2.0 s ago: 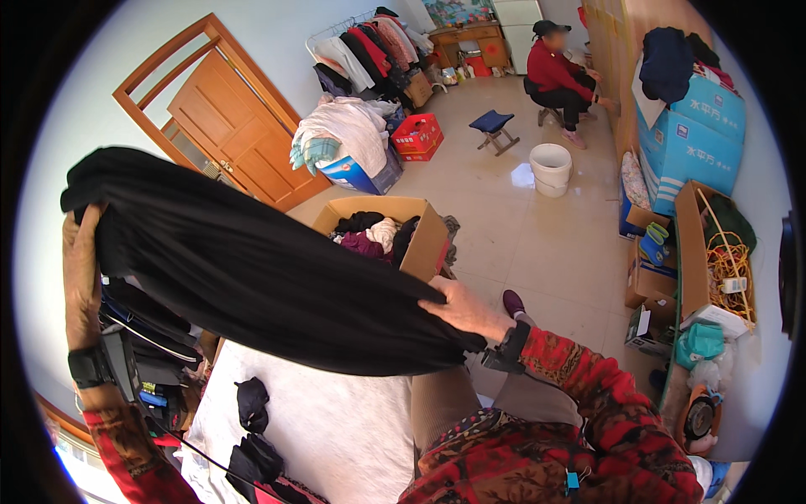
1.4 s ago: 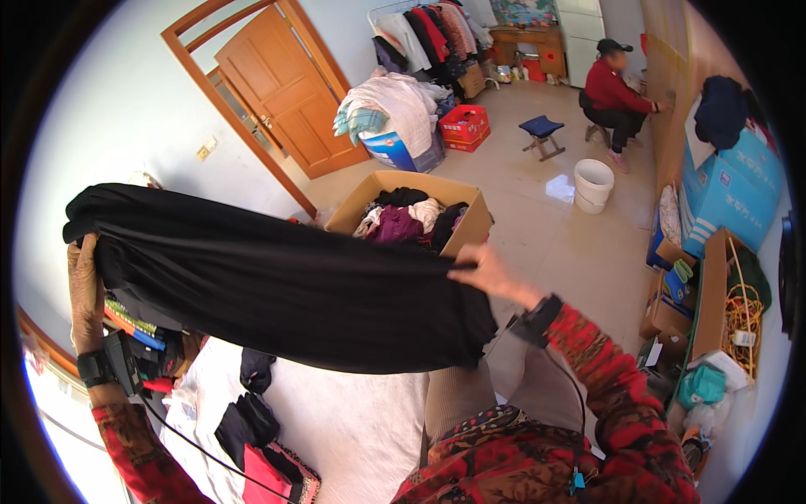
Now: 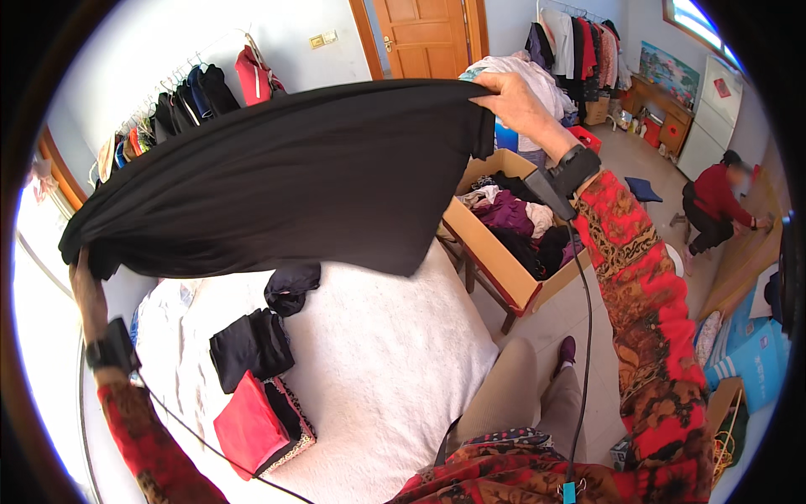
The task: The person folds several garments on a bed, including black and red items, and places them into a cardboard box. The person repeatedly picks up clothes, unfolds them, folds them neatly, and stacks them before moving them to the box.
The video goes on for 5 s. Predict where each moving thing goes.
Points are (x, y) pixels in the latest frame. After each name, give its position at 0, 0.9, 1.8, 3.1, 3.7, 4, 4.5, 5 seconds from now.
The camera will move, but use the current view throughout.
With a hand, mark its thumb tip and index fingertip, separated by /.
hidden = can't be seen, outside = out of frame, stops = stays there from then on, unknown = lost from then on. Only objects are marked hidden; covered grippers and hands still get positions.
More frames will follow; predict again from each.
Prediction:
long black trousers: (296, 186) (404, 341) (379, 344) (384, 309) (382, 312) (402, 341) (409, 350) (408, 349)
left hand: (80, 247)/(85, 242) (366, 487)/(374, 479) (362, 500)/(358, 491) (353, 312)/(343, 301) (373, 386)/(378, 367) (423, 426)/(431, 409) (391, 327)/(393, 322) (377, 327)/(354, 303)
right hand: (471, 102)/(471, 93) (521, 283)/(513, 276) (370, 293)/(359, 273) (443, 344)/(440, 332) (442, 347)/(438, 335) (447, 343)/(445, 334) (457, 341)/(452, 336) (456, 343)/(451, 336)

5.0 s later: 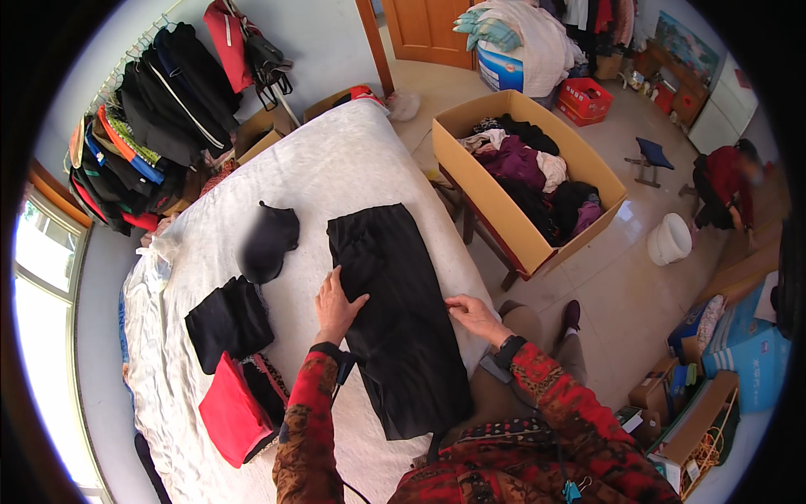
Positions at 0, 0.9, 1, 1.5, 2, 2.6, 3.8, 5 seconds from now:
long black trousers: (397, 318) (396, 316) (396, 316) (393, 308) (379, 276) (384, 262) (363, 229) (334, 200)
left hand: (361, 292)/(335, 266) (359, 301)/(361, 296) (395, 357)/(398, 343) (409, 337)/(416, 329) (333, 291)/(363, 289) (349, 299)/(353, 304) (334, 228)/(332, 221) (424, 269)/(413, 253)
right hand: (450, 309)/(445, 301) (455, 319)/(450, 306) (460, 326)/(455, 311) (463, 403)/(445, 390) (405, 239)/(407, 240) (424, 244)/(436, 248) (379, 207)/(378, 195) (559, 224)/(557, 226)

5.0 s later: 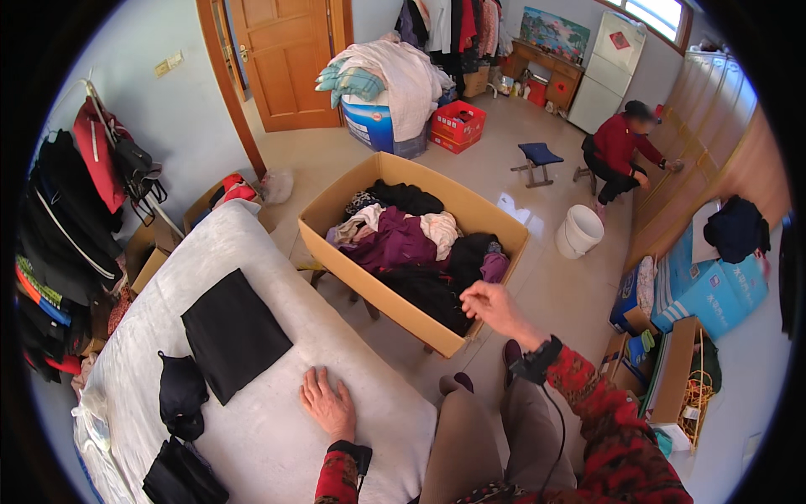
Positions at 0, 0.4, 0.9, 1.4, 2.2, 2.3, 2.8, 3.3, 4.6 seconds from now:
black and red plaid garment: (426, 294) (426, 294) (455, 247) (487, 220) (450, 436) (386, 456) (325, 467) (325, 458) (343, 461)
left hand: (339, 384)/(322, 371) (336, 385)/(320, 371) (337, 383)/(320, 369) (352, 366)/(329, 350) (236, 351)/(240, 321) (190, 364)/(194, 329) (208, 427)/(220, 411) (237, 456)/(232, 447) (268, 412)/(262, 398)
right hand: (463, 299)/(462, 300) (417, 302)/(412, 272) (477, 212)/(466, 203) (527, 111)/(509, 102) (557, 182)/(490, 193) (498, 226)/(467, 232) (370, 324)/(371, 312) (376, 434)/(372, 423) (365, 404)/(360, 416)

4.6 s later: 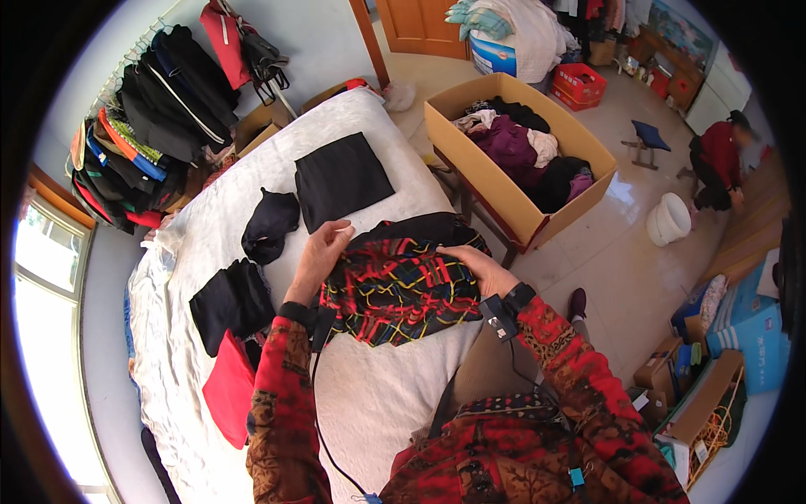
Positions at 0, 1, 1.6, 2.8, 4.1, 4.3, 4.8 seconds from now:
black and red plaid garment: (401, 282) (411, 284) (419, 295) (424, 295) (421, 291) (426, 292) (410, 301)
left hand: (351, 230)/(349, 224) (395, 264)/(396, 246) (397, 254)/(411, 258) (362, 254)/(382, 258) (444, 308)/(443, 296) (435, 329)/(441, 323) (447, 321)/(455, 309)
right hand: (438, 247)/(429, 258) (425, 263)/(421, 256) (429, 278)/(438, 262) (454, 243)/(453, 240) (458, 248)/(445, 256) (463, 249)/(450, 256) (425, 286)/(423, 282)

